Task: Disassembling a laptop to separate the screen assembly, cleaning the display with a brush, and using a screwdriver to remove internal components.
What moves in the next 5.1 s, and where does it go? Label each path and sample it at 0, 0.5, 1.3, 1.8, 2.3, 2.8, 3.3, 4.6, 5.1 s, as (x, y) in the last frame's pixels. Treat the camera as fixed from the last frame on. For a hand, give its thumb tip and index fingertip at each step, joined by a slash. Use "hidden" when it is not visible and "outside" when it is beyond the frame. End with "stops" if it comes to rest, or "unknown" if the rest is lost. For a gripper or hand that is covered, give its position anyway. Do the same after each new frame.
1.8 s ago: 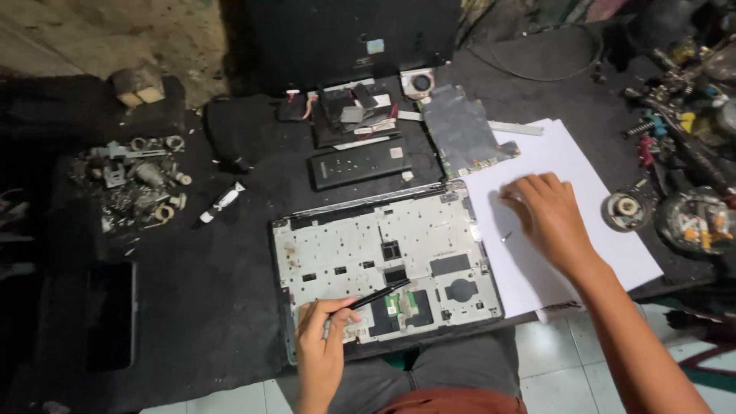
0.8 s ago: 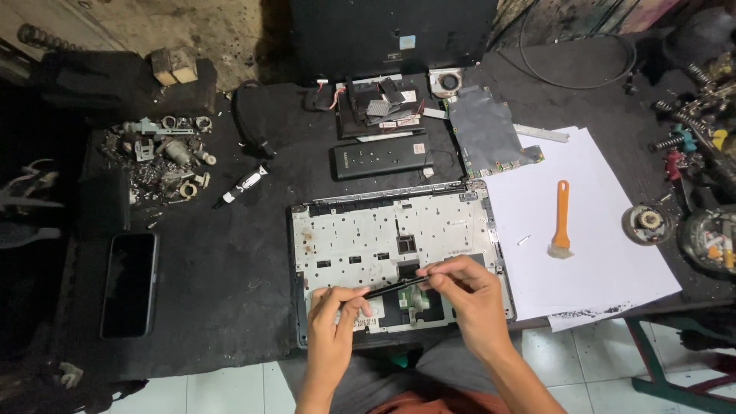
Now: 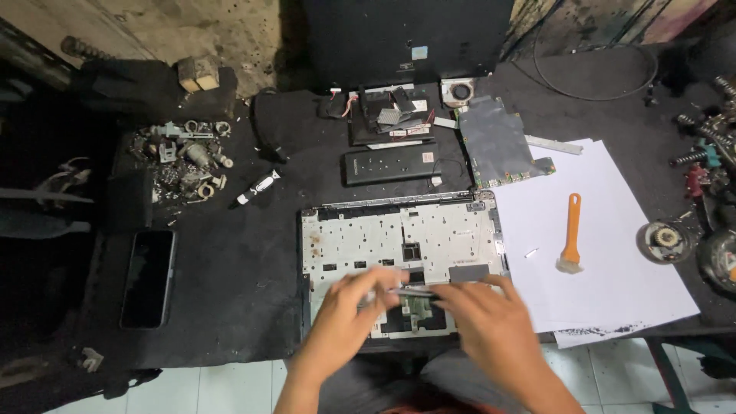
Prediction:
black precision screwdriver: (412, 293) (555, 324) (538, 313) (548, 306) (521, 351) (519, 336) (557, 196) (508, 179) (507, 175)
left hand: (396, 294)/(409, 279) (404, 174)/(401, 166) (431, 167)/(430, 169) (430, 326)/(408, 317) (433, 337)/(412, 323) (438, 322)/(414, 307) (395, 304)/(392, 261) (393, 301)/(385, 257) (393, 300)/(386, 256)
right hand: (444, 304)/(435, 288) (549, 342)/(578, 291) (535, 335)/(557, 283) (512, 303)/(607, 300) (477, 340)/(530, 333) (484, 329)/(576, 353) (520, 205)/(604, 181) (496, 188)/(527, 163) (496, 185)/(525, 158)

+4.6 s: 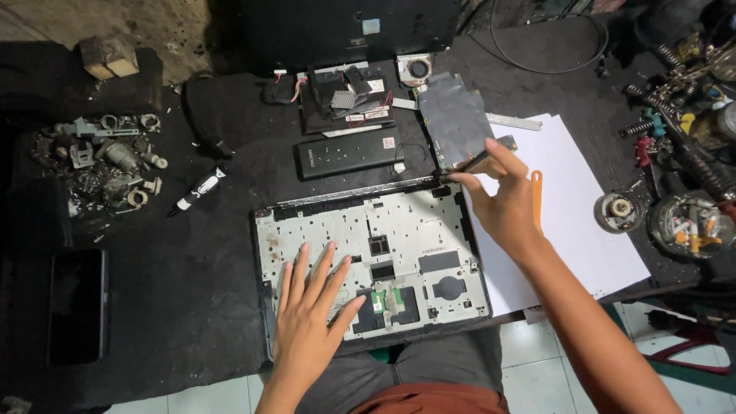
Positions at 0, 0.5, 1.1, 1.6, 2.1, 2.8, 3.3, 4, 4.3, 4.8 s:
black precision screwdriver: (470, 163) (469, 159) (477, 164) (476, 162) (473, 165) (466, 163) (469, 168) (467, 218) (454, 226) (451, 226)
left hand: (361, 301)/(349, 255) (361, 300)/(349, 255) (361, 302)/(349, 256) (361, 301)/(349, 257) (361, 301)/(349, 257) (361, 301)/(351, 257) (361, 301)/(351, 257) (341, 270)/(341, 248) (338, 173)/(333, 165) (364, 157)/(356, 161)
right hand: (458, 173)/(490, 146) (459, 169)/(487, 141) (452, 174)/(501, 147) (450, 173)/(500, 146) (454, 180)/(491, 144) (462, 178)/(480, 144) (466, 174)/(487, 158) (452, 230)/(495, 186) (440, 238)/(486, 194) (438, 239)/(479, 192)

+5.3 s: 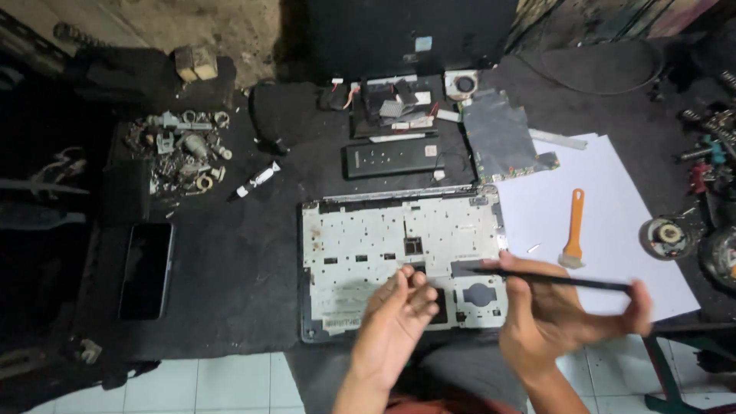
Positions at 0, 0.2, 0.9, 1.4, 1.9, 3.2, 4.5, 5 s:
black precision screwdriver: (554, 279) (508, 319) (498, 313) (497, 311) (469, 323) (307, 184) (304, 196) (296, 193)
left hand: (405, 279)/(411, 277) (406, 294)/(420, 296) (413, 295)/(429, 294) (411, 294)/(426, 294) (404, 285)/(427, 285) (373, 274)/(352, 238) stops
right hand: (523, 271)/(619, 290) (474, 308)/(564, 335) (470, 298)/(551, 332) (470, 298)/(550, 328) (502, 344)/(425, 296) (307, 199)/(307, 162) (327, 203)/(298, 178) (312, 209)/(292, 178)

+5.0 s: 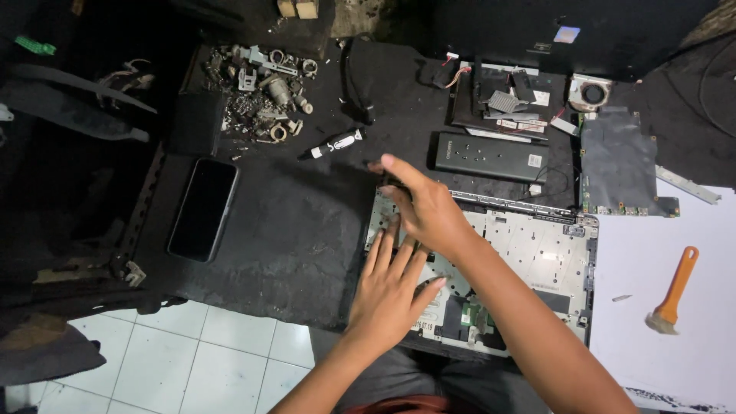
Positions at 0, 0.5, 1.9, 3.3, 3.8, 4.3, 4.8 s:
black precision screwdriver: (381, 171) (384, 175) (657, 305) (699, 314) (699, 317) (696, 316) (693, 315)
left hand: (446, 281)/(429, 234) (442, 280)/(427, 236) (374, 295)/(380, 274) (472, 169)/(476, 168) (491, 136)/(486, 137) (496, 136)/(489, 135) (469, 157)/(468, 152)
right hand: (389, 192)/(385, 156) (403, 188)/(390, 163) (639, 328)/(665, 297) (675, 319)/outside (676, 321)/outside (673, 321)/outside (669, 321)/outside

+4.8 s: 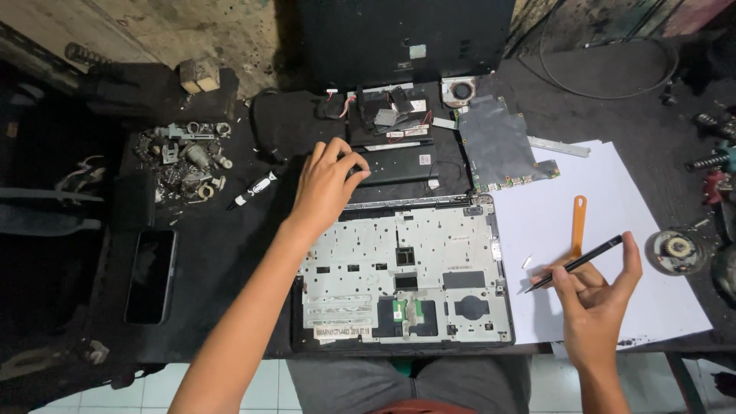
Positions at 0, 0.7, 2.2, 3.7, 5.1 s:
black precision screwdriver: (575, 262) (581, 256) (518, 318) (502, 181) (505, 184)
left hand: (365, 174)/(364, 169) (393, 299)/(392, 291) (449, 323)/(430, 293) (400, 312)/(404, 272) (401, 311)/(406, 273)
right hand: (559, 273)/(626, 234) (565, 261)/(631, 228) (479, 306)/(575, 322) (497, 194)/(528, 165) (500, 199)/(530, 169)

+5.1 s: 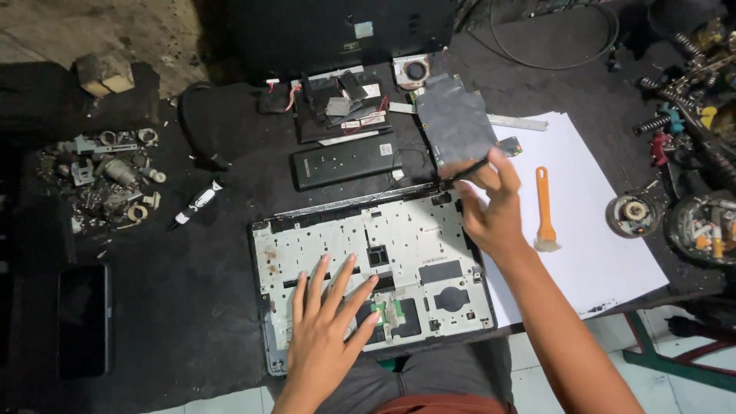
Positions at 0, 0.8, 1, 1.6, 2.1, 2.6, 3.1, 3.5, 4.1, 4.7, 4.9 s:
black precision screwdriver: (470, 170) (458, 165) (458, 164) (557, 213) (493, 292) (467, 318) stops
partly disassembled laptop: (371, 275) (371, 275) (371, 275) (371, 275) (371, 275) (368, 278) (368, 276) (365, 288) (369, 276) (353, 274) (355, 271)
left hand: (377, 316)/(377, 275) (376, 314)/(378, 274) (377, 314)/(377, 273) (331, 325)/(337, 296) (288, 363)/(263, 335) (269, 360)/(268, 345) (230, 363)/(236, 342) (302, 402)/(314, 390) (376, 370)/(367, 337) (377, 374)/(378, 326) (376, 373)/(377, 325)
right hand: (465, 184)/(496, 153) (457, 182)/(471, 159) (459, 179)/(477, 155) (506, 178)/(546, 142) (482, 254)/(500, 234) (473, 324)/(489, 311) (486, 331)/(483, 287) (477, 322)/(441, 318) (473, 317)/(446, 310) (471, 233)/(464, 240) (447, 194)/(467, 190)

